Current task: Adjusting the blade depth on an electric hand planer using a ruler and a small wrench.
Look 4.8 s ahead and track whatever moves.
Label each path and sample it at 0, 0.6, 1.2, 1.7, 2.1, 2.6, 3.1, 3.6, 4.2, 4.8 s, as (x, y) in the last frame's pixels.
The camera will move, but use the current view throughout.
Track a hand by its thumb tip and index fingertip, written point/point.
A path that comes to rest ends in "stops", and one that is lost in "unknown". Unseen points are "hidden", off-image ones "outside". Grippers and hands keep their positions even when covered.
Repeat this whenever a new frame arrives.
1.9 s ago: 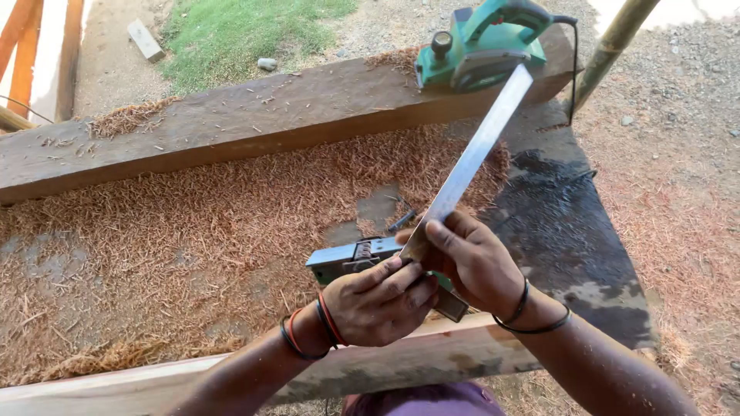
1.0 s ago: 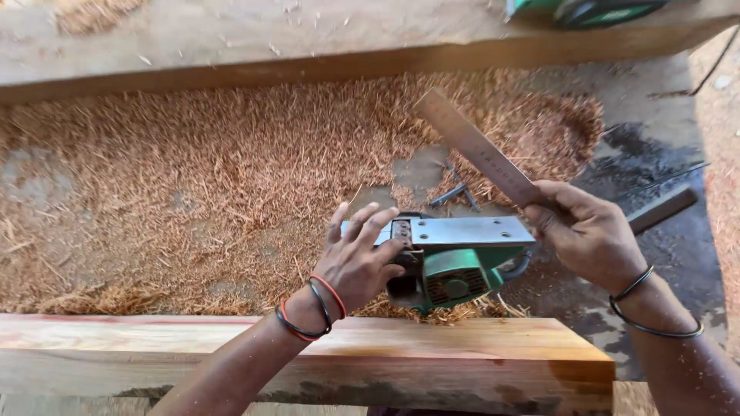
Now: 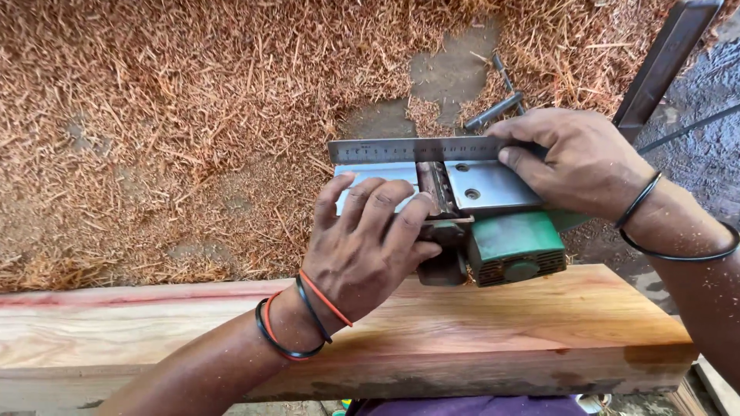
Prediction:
steel try square ruler: (474, 148) (465, 148) (465, 154) (465, 156) stops
left hand: (432, 248)/(426, 200) (402, 244)/(429, 202) stops
right hand: (506, 159)/(491, 138) (498, 159)/(489, 137) (497, 165)/(489, 144) stops

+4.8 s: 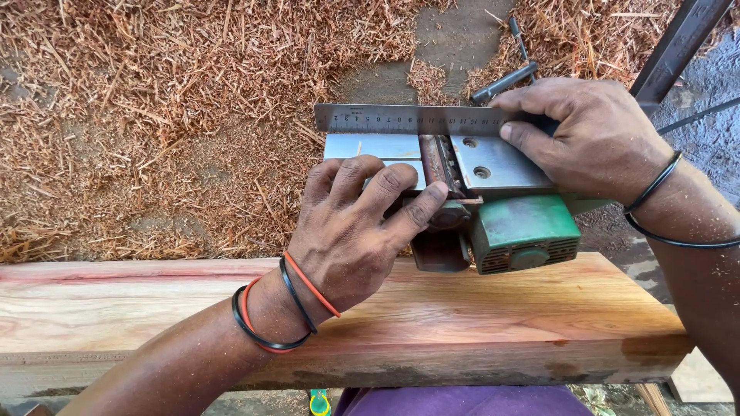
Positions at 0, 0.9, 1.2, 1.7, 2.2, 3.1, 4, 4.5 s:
green electric hand planer: (468, 191) (467, 191) (470, 189) (474, 189) (473, 190) (468, 188) (470, 181) (472, 174)
left hand: (404, 225)/(440, 188) (403, 225)/(439, 189) (403, 226)/(438, 188) (401, 228)/(434, 190) (404, 227)/(437, 190) (402, 224)/(439, 190) (424, 227)/(413, 158) (376, 245)/(300, 193)

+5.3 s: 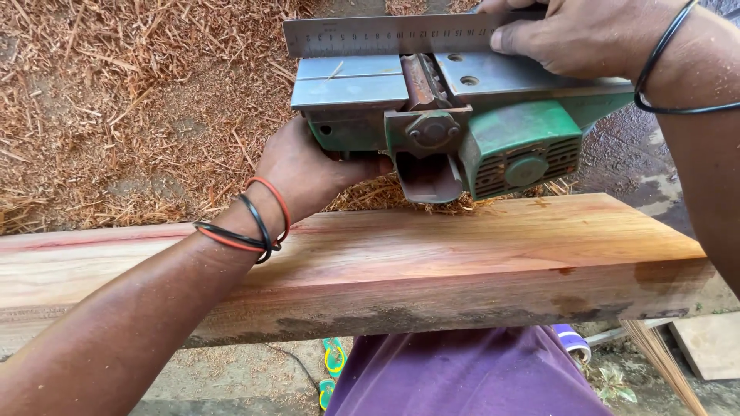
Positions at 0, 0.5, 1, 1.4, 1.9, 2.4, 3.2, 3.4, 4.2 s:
steel try square ruler: (456, 32) (462, 33) (458, 35) (455, 34) outside outside (529, 8) (535, 3) (536, 16)
green electric hand planer: (458, 106) (458, 104) (454, 107) (453, 108) (447, 110) (443, 108) (436, 130) (430, 123) (422, 128)
left hand: (391, 172)/(370, 125) (382, 161)/(366, 128) (380, 163)/(371, 126) (377, 166)/(371, 126) (377, 164)/(381, 134) (352, 158)/(376, 143) (345, 173)/(362, 167) (360, 163)/(368, 153) (353, 184)/(374, 152)
right hand: (494, 42)/(487, 21) (500, 42)/(489, 20) (497, 43)/(487, 20) (495, 40)/(486, 20) (524, 15)/outside (575, 20)/(594, 11) (560, 33)/(584, 10) (562, 33)/(583, 6) (559, 39)/(580, 8)

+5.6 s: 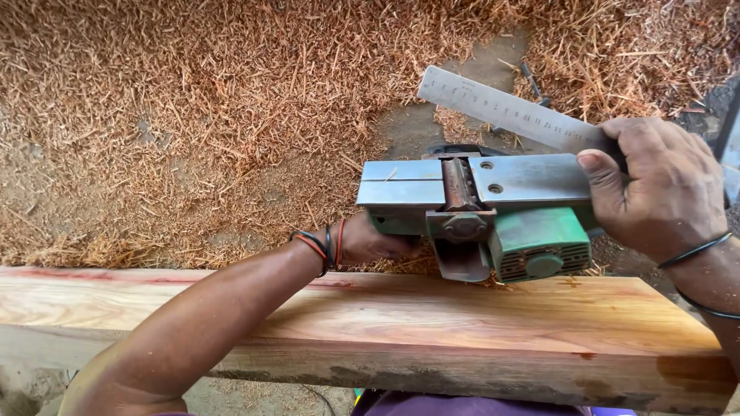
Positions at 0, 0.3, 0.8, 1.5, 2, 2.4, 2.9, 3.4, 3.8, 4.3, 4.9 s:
steel try square ruler: (553, 128) (551, 128) (557, 127) (560, 123) (563, 119) (559, 117) (561, 112) stops
green electric hand planer: (486, 208) (487, 209) (487, 204) (485, 199) (491, 195) (488, 194) (491, 191) stops
left hand: (397, 253)/(416, 253) (414, 262)/(436, 226) (422, 237)/(437, 221) (406, 226)/(410, 209) (422, 223)/(418, 204) (405, 226)/(412, 204) (412, 226)/(416, 203) (423, 229)/(421, 200) (410, 222)/(415, 203) (414, 215)/(418, 204) (420, 228)/(419, 211)
right hand: (585, 153)/(611, 136) (584, 155)/(608, 137) (583, 151)/(607, 134) (584, 152)/(608, 136) (583, 145)/(608, 133) (582, 141)/(608, 129) stops

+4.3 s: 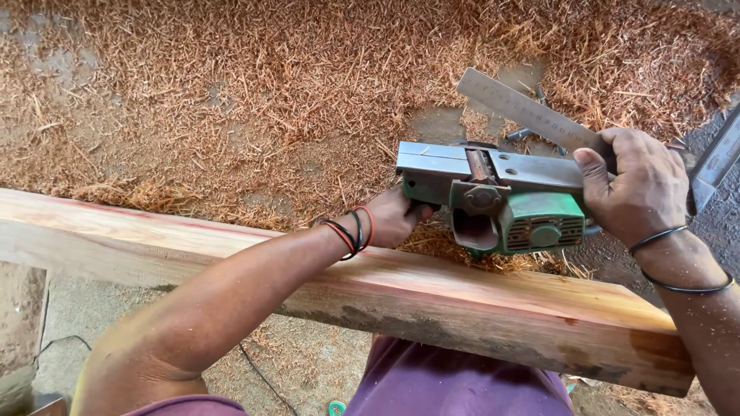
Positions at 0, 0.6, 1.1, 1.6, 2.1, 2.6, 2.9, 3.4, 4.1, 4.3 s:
steel try square ruler: (563, 131) (563, 132) (576, 137) (572, 138) (568, 147) (544, 139) (536, 140) (527, 138) stops
left hand: (422, 211)/(427, 202) (427, 221)/(429, 207) (439, 220)/(443, 204) (441, 215)/(448, 211) (436, 239)/(427, 224) (466, 215)/(474, 189) (462, 200)/(480, 176) (456, 196)/(477, 165) stops
right hand: (582, 156)/(605, 155) (577, 154)/(600, 151) (586, 158)/(607, 145) (586, 157)/(606, 141) (580, 159)/(598, 144) (561, 143)/(563, 134) (557, 147)/(554, 136) (549, 144)/(551, 132) stops

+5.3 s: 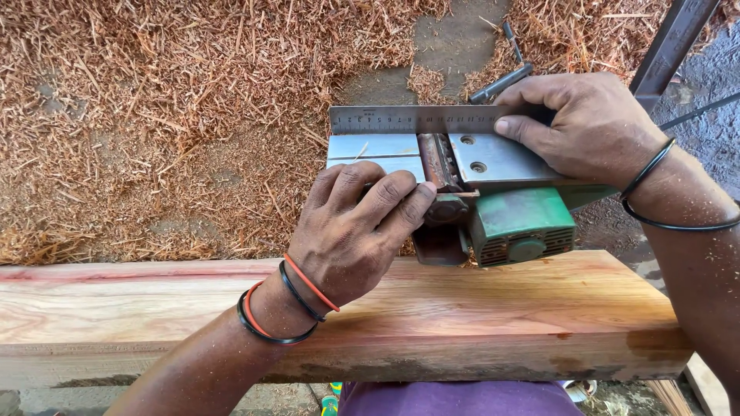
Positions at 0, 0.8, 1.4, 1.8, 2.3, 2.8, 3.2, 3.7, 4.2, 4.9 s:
steel try square ruler: (473, 119) (474, 115) (482, 112) (478, 108) (485, 99) (484, 92) (488, 94) (480, 98) stops
green electric hand planer: (468, 188) (470, 183) (476, 176) (476, 176) (475, 173) (469, 173) (468, 171) (465, 172) stops
left hand: (403, 223)/(430, 184) (417, 219)/(377, 165) (400, 224)/(334, 183) (367, 230)/(356, 182) (394, 208)/(401, 184) (391, 204)/(388, 184) (395, 199)/(390, 172) (391, 216)/(398, 208) (385, 213)/(391, 209) (391, 203)/(399, 188)
right hand: (502, 129)/(505, 106) (504, 125)/(506, 105) (508, 123)/(514, 104) (507, 120)/(512, 99) (511, 115)/(519, 93) (510, 107)/(518, 84) (510, 109)/(515, 86) (505, 113)/(507, 92) (505, 117)/(501, 99) (502, 115)/(497, 95)

